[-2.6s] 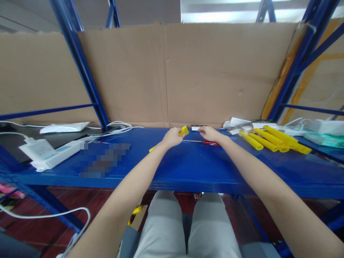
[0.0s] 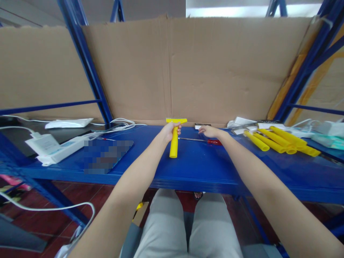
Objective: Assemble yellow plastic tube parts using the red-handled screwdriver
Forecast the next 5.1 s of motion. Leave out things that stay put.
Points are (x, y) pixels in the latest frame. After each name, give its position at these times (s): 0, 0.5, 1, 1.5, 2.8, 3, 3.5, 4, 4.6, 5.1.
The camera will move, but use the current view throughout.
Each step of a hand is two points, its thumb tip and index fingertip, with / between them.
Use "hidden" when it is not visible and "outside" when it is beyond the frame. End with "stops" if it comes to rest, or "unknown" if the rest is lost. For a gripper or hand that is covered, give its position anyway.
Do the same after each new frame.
yellow plastic scraper with tube handle: (175, 135) (176, 136) (178, 133) (180, 131) (181, 132) (182, 132) (182, 133) (175, 138) stops
left hand: (180, 124)/(181, 122) (183, 125)/(183, 123) (185, 131)/(185, 133) (185, 132)/(184, 134) (185, 133)/(184, 133) (185, 133)/(184, 133) (185, 134)/(184, 133) (184, 136)/(185, 135) (183, 137)/(189, 133) (184, 134)/(190, 125)
right hand: (203, 133)/(197, 133) (201, 136)/(194, 133) (200, 134)/(195, 130) (200, 134)/(194, 129) (219, 130)/(211, 127) (219, 134)/(210, 130) (216, 135)/(208, 129) (198, 129)/(193, 128) (191, 130)/(189, 135) (192, 126)/(191, 132)

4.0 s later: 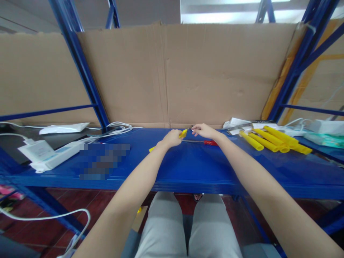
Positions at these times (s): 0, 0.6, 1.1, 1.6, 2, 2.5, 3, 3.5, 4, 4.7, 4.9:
yellow plastic scraper with tube handle: (173, 140) (174, 140) (172, 140) (179, 138) (177, 137) (166, 138) (165, 140) stops
left hand: (182, 138)/(182, 137) (180, 139)/(186, 134) (181, 136)/(186, 127) (181, 141)/(190, 133) (176, 140)/(187, 133) (170, 137)/(176, 127) (172, 136)/(172, 126) (174, 137)/(174, 128) stops
right hand: (195, 130)/(190, 130) (188, 132)/(186, 136) (189, 128)/(188, 134) (193, 133)/(193, 134) (199, 137)/(201, 140) (202, 143)/(203, 144) (205, 138)/(206, 140) stops

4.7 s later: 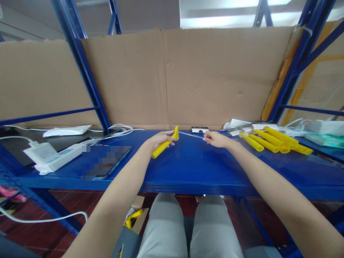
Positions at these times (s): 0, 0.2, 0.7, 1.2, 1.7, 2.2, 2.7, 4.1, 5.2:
yellow plastic scraper with tube handle: (167, 143) (167, 144) (166, 140) (167, 140) (167, 141) (168, 138) (166, 136) (164, 133) (165, 132)
red-handled screwdriver: (202, 138) (201, 138) (200, 134) (201, 137) (202, 137) (201, 135) (201, 135) (199, 131) (199, 134)
left hand: (174, 141)/(175, 130) (174, 140)/(176, 130) (174, 136)/(175, 126) (174, 135)/(176, 124) (175, 137)/(176, 125) (174, 134)/(176, 122) (172, 131)/(175, 119) (170, 129)/(171, 116) (170, 128)/(173, 116)

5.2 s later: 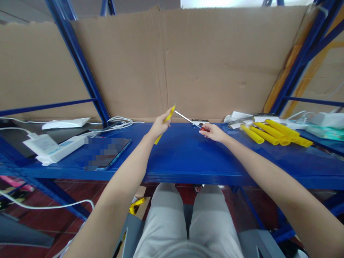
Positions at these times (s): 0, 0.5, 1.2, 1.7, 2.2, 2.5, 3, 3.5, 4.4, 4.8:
yellow plastic scraper with tube handle: (165, 125) (165, 124) (164, 124) (164, 124) (164, 124) (164, 124) (163, 124) (164, 125) (163, 135) (163, 135)
red-handled screwdriver: (199, 126) (198, 126) (198, 127) (198, 127) (197, 127) (197, 127) (197, 128) (197, 128) (200, 132) (200, 133)
left hand: (170, 121)/(172, 108) (169, 120)/(172, 107) (169, 120)/(171, 107) (170, 119)/(171, 107) (169, 120)/(171, 107) (169, 119)/(171, 107) (169, 119)/(169, 107) (168, 121)/(171, 109) (170, 132)/(172, 122) (170, 132)/(172, 123)
right hand: (197, 131)/(202, 132) (198, 132)/(202, 133) (197, 132)/(201, 131) (196, 132)/(201, 130) (196, 132)/(201, 131) (196, 130)/(200, 133) (197, 131)/(200, 133) (197, 131)/(201, 134) (201, 135)/(204, 137) (199, 138)/(203, 136)

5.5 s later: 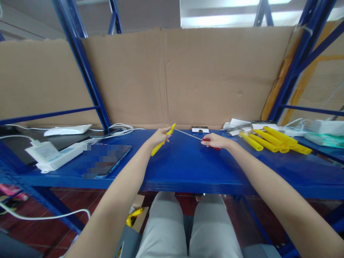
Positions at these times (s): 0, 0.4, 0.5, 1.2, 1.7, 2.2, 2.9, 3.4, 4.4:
yellow plastic scraper with tube handle: (163, 140) (165, 132) (165, 132) (165, 131) (165, 131) (164, 131) (164, 130) (164, 131) (163, 133)
left hand: (170, 136)/(173, 127) (170, 128)/(173, 116) (170, 128)/(173, 116) (169, 127)/(171, 115) (169, 126)/(171, 114) (168, 126)/(171, 114) (167, 127)/(170, 114) (167, 126)/(170, 114) (170, 128)/(172, 118)
right hand: (200, 143)/(203, 145) (198, 140)/(201, 141) (198, 141)/(201, 142) (197, 140)/(200, 138) (197, 140)/(201, 139) (197, 139)/(200, 137) (197, 139)/(200, 139) (197, 137)/(199, 139) (198, 139)/(202, 140)

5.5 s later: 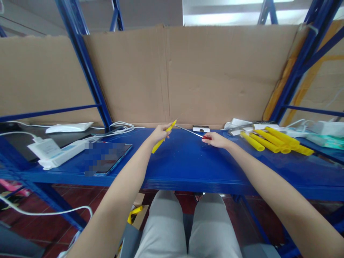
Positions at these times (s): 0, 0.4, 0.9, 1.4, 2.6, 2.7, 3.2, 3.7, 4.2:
yellow plastic scraper with tube handle: (164, 137) (164, 141) (163, 141) (163, 141) (168, 143) (169, 143) (175, 143) (178, 144) (180, 144)
left hand: (172, 132)/(174, 123) (169, 137)/(171, 127) (169, 138)/(170, 128) (168, 138)/(170, 128) (176, 140)/(180, 131) (178, 140)/(182, 132) (182, 142)/(188, 132) (186, 142)/(193, 131) (189, 140)/(195, 130)
right hand: (201, 140)/(204, 141) (201, 143)/(204, 142) (201, 141)/(204, 143) (201, 141)/(203, 142) (201, 144)/(200, 143) (201, 144)/(199, 143) (195, 137)/(192, 136) (191, 134)/(192, 137) (193, 133)/(194, 135)

